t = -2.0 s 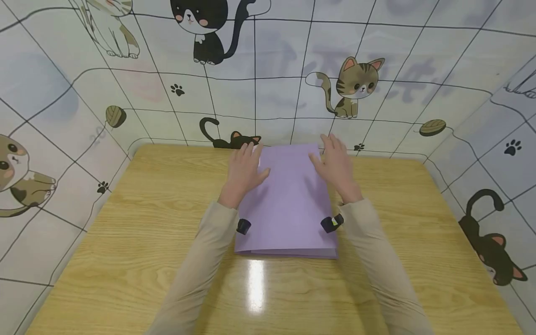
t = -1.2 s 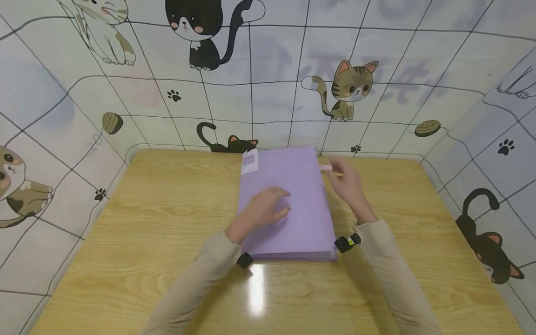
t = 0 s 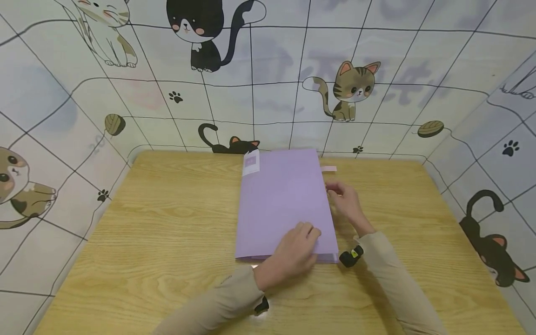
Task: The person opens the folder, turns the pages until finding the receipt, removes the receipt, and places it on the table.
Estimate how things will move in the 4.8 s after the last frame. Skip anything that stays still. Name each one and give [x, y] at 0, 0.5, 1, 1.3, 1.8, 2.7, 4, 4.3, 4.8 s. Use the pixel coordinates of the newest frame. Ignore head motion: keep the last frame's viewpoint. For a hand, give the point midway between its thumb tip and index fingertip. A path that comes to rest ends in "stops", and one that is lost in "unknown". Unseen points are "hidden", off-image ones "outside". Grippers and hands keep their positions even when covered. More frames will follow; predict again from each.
purple folder: [285, 203] [285, 202] [283, 200] [279, 199] [263, 208] [243, 205] [242, 209] stops
left hand: [318, 244] [317, 243] [307, 233] [290, 225] [240, 212] [152, 218] [147, 249] [148, 242] [196, 216]
right hand: [332, 188] [329, 191] [321, 196] [317, 197] stops

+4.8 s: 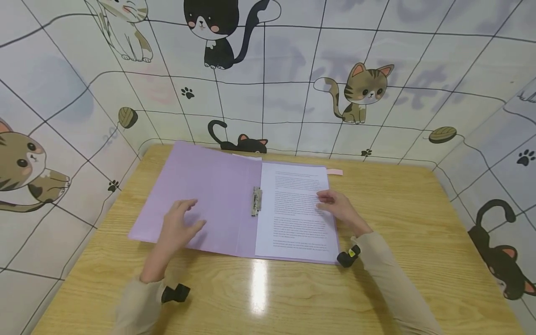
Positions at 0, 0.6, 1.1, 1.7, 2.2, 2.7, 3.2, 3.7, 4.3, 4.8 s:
left hand: [203, 211] [230, 214] stops
right hand: [321, 201] [320, 206] [321, 203] [324, 182] [321, 170] [320, 171] [319, 171] [322, 165] [321, 176] [319, 183]

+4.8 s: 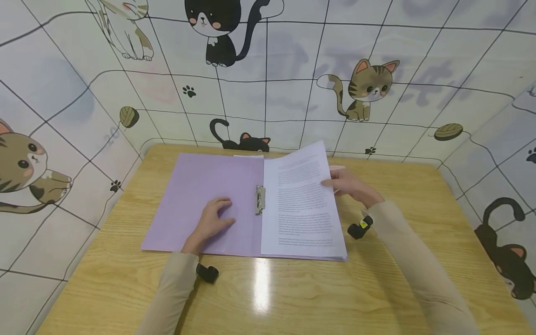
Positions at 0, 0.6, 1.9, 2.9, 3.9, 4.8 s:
white printed page: [300, 201] [296, 196] [270, 194] [258, 196] [234, 199] [234, 203]
left hand: [235, 211] [237, 208] [274, 201] [240, 202] [203, 211] [207, 219]
right hand: [322, 182] [309, 172] [269, 167] [264, 171] [300, 171] [317, 169]

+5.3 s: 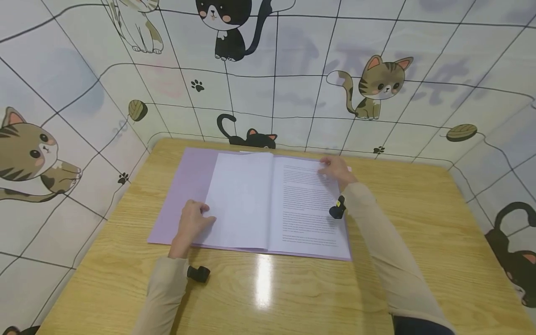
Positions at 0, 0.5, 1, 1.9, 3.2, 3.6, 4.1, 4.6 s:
right hand: [324, 167] [323, 168] [323, 166] [323, 166] [331, 163] [334, 157] stops

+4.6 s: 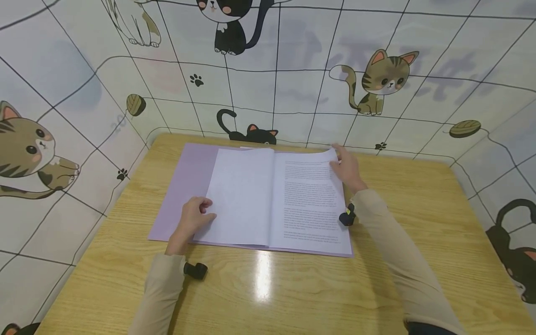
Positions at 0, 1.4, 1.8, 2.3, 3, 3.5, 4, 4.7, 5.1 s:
white printed page: [308, 201] [308, 202] [309, 200] [309, 198] [311, 197] [309, 192] [301, 184] [286, 183] [279, 184]
right hand: [337, 153] [329, 159] [333, 161] [332, 177] [333, 195] [325, 187] [303, 179] [284, 176] [279, 175]

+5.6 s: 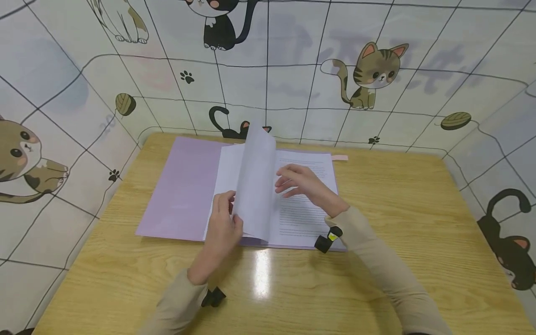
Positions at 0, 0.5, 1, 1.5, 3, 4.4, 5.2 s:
white printed page: [255, 185] [241, 185] [237, 186] [236, 189] [237, 191] [237, 190] [241, 189]
white printed page: [303, 200] [303, 200] [303, 200] [303, 200] [303, 199] [303, 192] [305, 186]
left hand: [236, 205] [215, 201] [207, 204] [205, 213] [204, 212] [206, 214] [211, 212]
right hand: [281, 175] [303, 169] [319, 157] [318, 157] [321, 152] [323, 179] [315, 179]

